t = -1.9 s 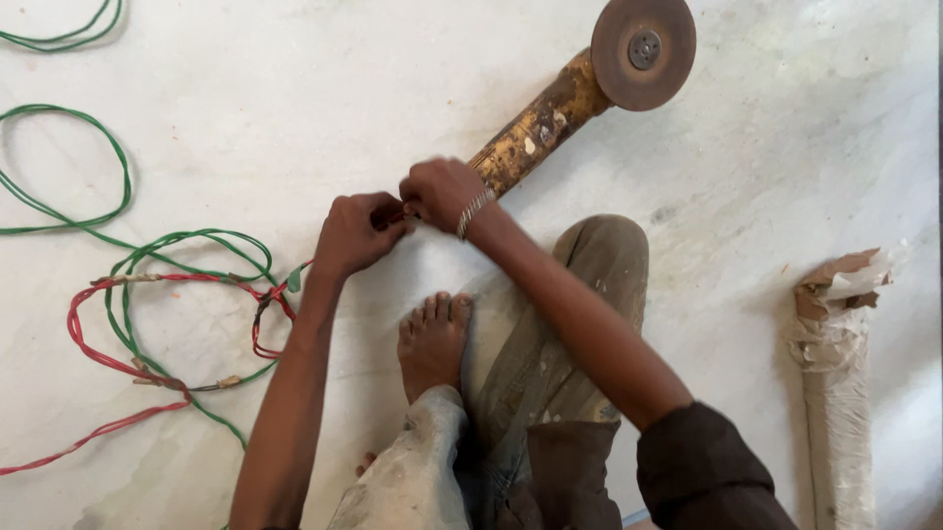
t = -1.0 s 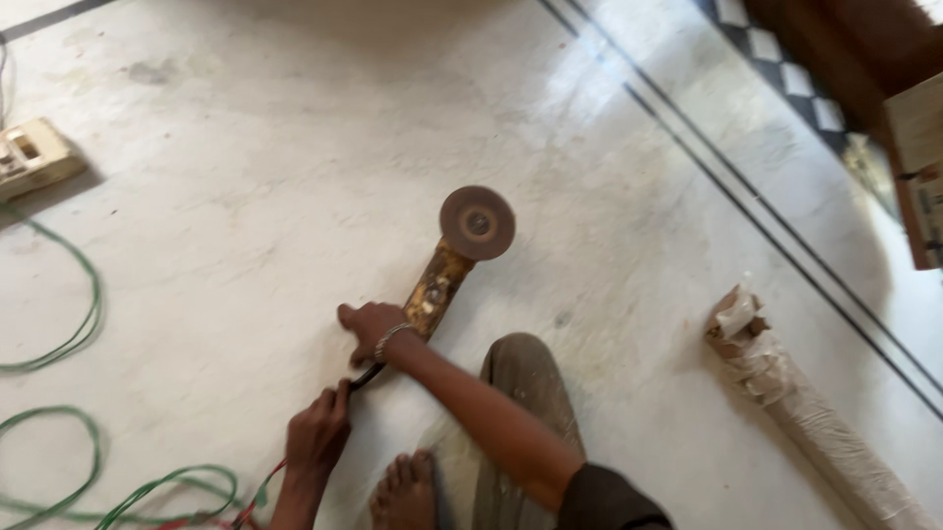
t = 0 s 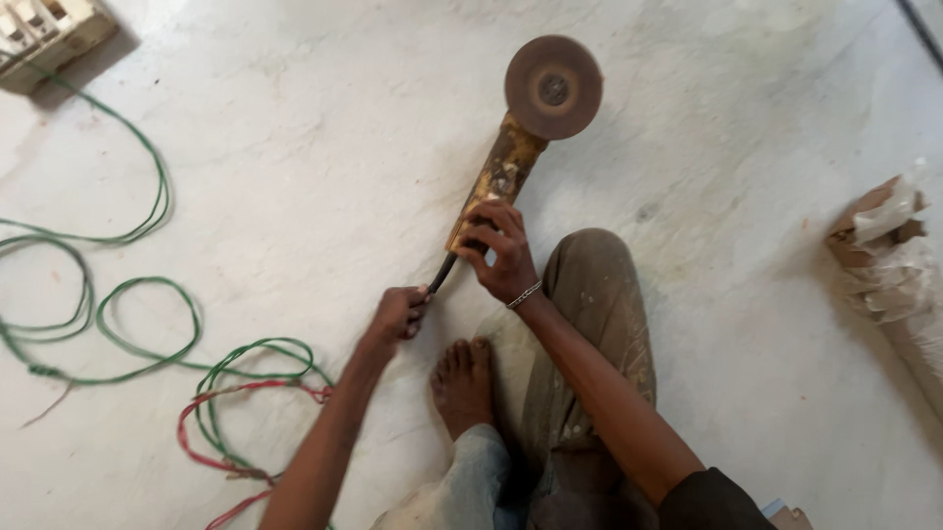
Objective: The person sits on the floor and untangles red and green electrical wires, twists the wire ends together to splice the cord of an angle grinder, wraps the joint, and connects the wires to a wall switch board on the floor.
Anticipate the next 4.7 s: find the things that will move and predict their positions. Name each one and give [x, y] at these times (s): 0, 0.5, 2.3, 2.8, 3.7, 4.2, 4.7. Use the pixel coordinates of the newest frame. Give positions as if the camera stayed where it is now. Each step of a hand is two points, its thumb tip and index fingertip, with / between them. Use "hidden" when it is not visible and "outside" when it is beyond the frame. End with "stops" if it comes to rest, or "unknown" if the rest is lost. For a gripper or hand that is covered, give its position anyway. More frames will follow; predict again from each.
yellow angle grinder: [516, 153] [504, 152] hidden [458, 277] stops
red twisted wire: [192, 434] [230, 465] outside outside [299, 422] [300, 430] [306, 426]
green twisted wire: [147, 331] [147, 331] [103, 354] [194, 358] [285, 379] [171, 408] [154, 381]
left hand: [427, 280]/[432, 298] [413, 283]/[404, 314] [109, 442]/[89, 447] unknown
right hand: [460, 247]/[466, 237] [474, 252]/[460, 239] [137, 205]/[139, 206] [265, 252]/[259, 253] [384, 324]/[380, 321] [385, 330]/[383, 329] [399, 315]/[400, 307]

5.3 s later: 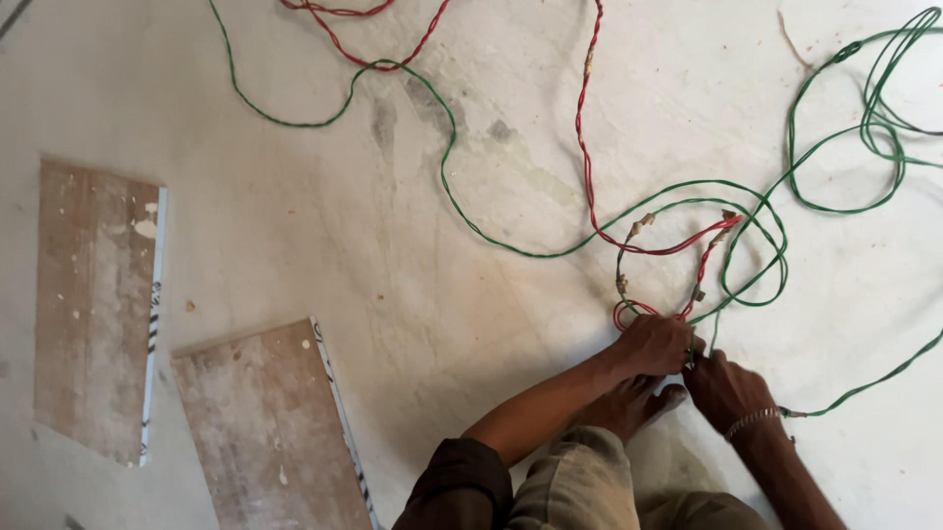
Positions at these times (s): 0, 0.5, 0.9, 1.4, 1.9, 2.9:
red twisted wire: [634, 247] [632, 249] [627, 242] [612, 223] [551, 197] [595, 237]
green twisted wire: [796, 169] [802, 169] [812, 167] [806, 171] [804, 169] [780, 208]
left hand: [696, 348]/[687, 342] [695, 356]/[692, 352] [709, 351]/[717, 343] [616, 248]/[634, 218] [510, 185]/[519, 174] [611, 263]/[600, 231]
right hand: [692, 373]/[698, 374] [692, 363]/[700, 366] [702, 417]/[716, 416] [857, 403]/[860, 387] [744, 423]/[762, 402] outside

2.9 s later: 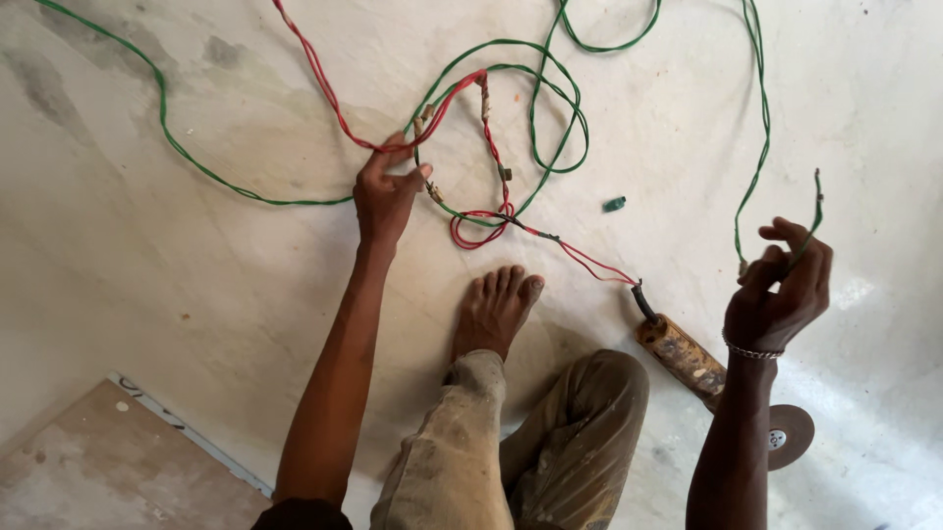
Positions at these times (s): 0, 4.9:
red twisted wire: [405, 144] [574, 20]
green twisted wire: [567, 52] outside
right hand: [779, 250]/[773, 227] outside

